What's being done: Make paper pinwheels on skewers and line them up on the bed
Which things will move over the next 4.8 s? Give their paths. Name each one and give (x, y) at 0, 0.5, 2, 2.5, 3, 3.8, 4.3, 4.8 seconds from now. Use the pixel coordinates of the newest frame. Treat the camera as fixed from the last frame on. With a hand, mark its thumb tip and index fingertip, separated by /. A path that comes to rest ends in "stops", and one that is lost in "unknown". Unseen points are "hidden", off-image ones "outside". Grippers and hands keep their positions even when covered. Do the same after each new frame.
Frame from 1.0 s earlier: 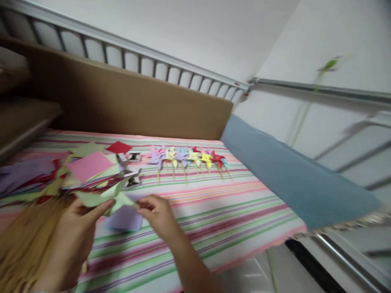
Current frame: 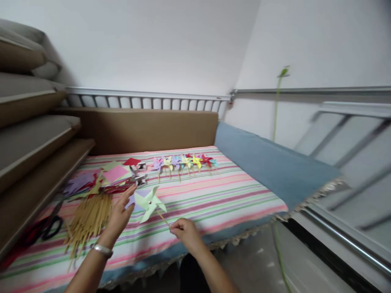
light green paper pinwheel on a skewer: (151, 203) (165, 206) (219, 166) (216, 163) stops
lavender paper square with diagonal cuts: (134, 203) (134, 203) (134, 203) (134, 203) (134, 203) (134, 203) (140, 197) (141, 197)
left hand: (136, 201)/(137, 186) (144, 212)/(143, 191) unknown
right hand: (172, 229)/(172, 231) (190, 239)/(189, 240) (222, 183)/(223, 182) (220, 174)/(222, 174) unknown

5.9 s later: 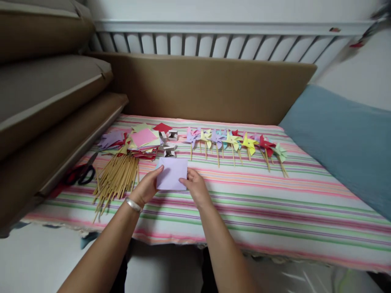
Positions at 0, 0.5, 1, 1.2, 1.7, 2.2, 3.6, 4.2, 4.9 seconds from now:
lavender paper square with diagonal cuts: (172, 174) (170, 171) (157, 162) (156, 164) (160, 166) (163, 164) (165, 169) (165, 171) (170, 179)
left hand: (164, 166)/(170, 168) (164, 170)/(166, 171) (154, 165)/(154, 165) (154, 166)/(153, 163) (159, 169)/(156, 165) (162, 169)/(160, 162) (167, 172)/(166, 172) (170, 175)/(169, 170) (170, 182)/(172, 178)
right hand: (179, 179)/(180, 168) (177, 175)/(178, 167) (171, 174)/(169, 168) (169, 179)/(164, 170) (169, 179)/(162, 175) (166, 180)/(159, 177) (169, 173)/(171, 176) (169, 175)/(171, 177) (173, 180)/(175, 167)

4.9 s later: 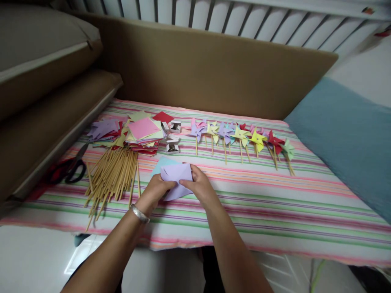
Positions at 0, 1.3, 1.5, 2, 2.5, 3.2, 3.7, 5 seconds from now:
lavender paper square with diagonal cuts: (177, 179) (180, 176) (177, 176) (168, 174) (162, 171) (172, 176) (172, 178) (182, 189)
left hand: (178, 183)/(178, 177) (179, 177)/(179, 177) (179, 179)/(178, 177) (171, 173)/(170, 171) (164, 170)/(161, 169) (175, 179)/(175, 178) (176, 181)/(174, 184) (178, 192)/(178, 191)
right hand: (181, 181)/(182, 165) (178, 178)/(182, 167) (177, 180)/(180, 168) (185, 175)/(181, 167) (177, 183)/(170, 179) (175, 181)/(175, 182) (174, 184)/(177, 184) (181, 190)/(179, 172)

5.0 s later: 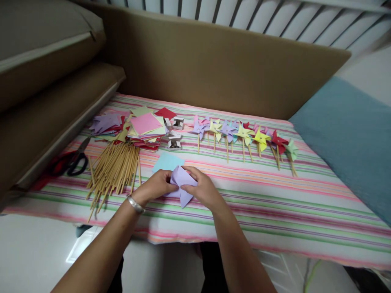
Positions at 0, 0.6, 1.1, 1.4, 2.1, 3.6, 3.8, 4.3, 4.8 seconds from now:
lavender paper square with diagonal cuts: (183, 186) (188, 179) (182, 173) (171, 169) (162, 166) (172, 174) (172, 175) (178, 180) (182, 185)
left hand: (178, 188)/(179, 187) (181, 176)/(176, 155) (182, 172)/(182, 169) (170, 167)/(169, 165) (162, 164)/(158, 165) (174, 176)/(171, 177) (176, 175)/(171, 178) (176, 182)/(173, 182) (180, 188)/(178, 186)
right hand: (182, 186)/(180, 168) (187, 179)/(187, 162) (183, 172)/(188, 161) (182, 171)/(186, 160) (176, 179)/(168, 177) (177, 177)/(178, 178) (178, 177)/(178, 178) (184, 178)/(187, 164) (185, 187)/(179, 170)

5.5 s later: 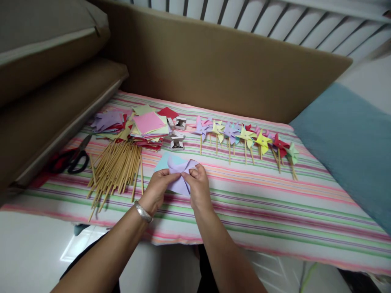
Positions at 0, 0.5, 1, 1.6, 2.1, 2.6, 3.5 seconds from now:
lavender paper square with diagonal cuts: (181, 174) (166, 168) (164, 168) (175, 173) (178, 176) (178, 177) (184, 177)
left hand: (183, 173)/(182, 171) (168, 167)/(166, 164) (166, 165)/(163, 163) (176, 174)/(174, 172) (178, 179)/(178, 177) (179, 178)/(177, 178) (185, 177)/(184, 174)
right hand: (183, 172)/(191, 165) (183, 175)/(183, 171) (176, 183)/(172, 182) (179, 179)/(177, 179) (182, 178)/(181, 179) (181, 177)/(180, 178) (183, 178)/(185, 179)

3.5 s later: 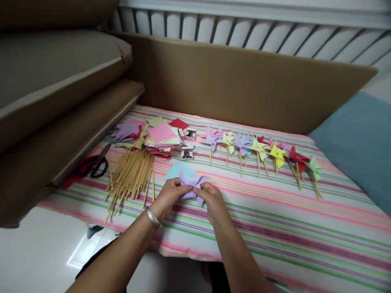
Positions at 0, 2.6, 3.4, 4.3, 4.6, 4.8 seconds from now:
lavender paper square with diagonal cuts: (194, 186) hidden hidden (177, 168) (187, 171) (187, 171)
small metal pin: hidden hidden (203, 181) (189, 174) stops
right hand: (193, 187)/(195, 188) (184, 154)/(185, 151) (209, 182)/(206, 181) (193, 174)/(190, 175) stops

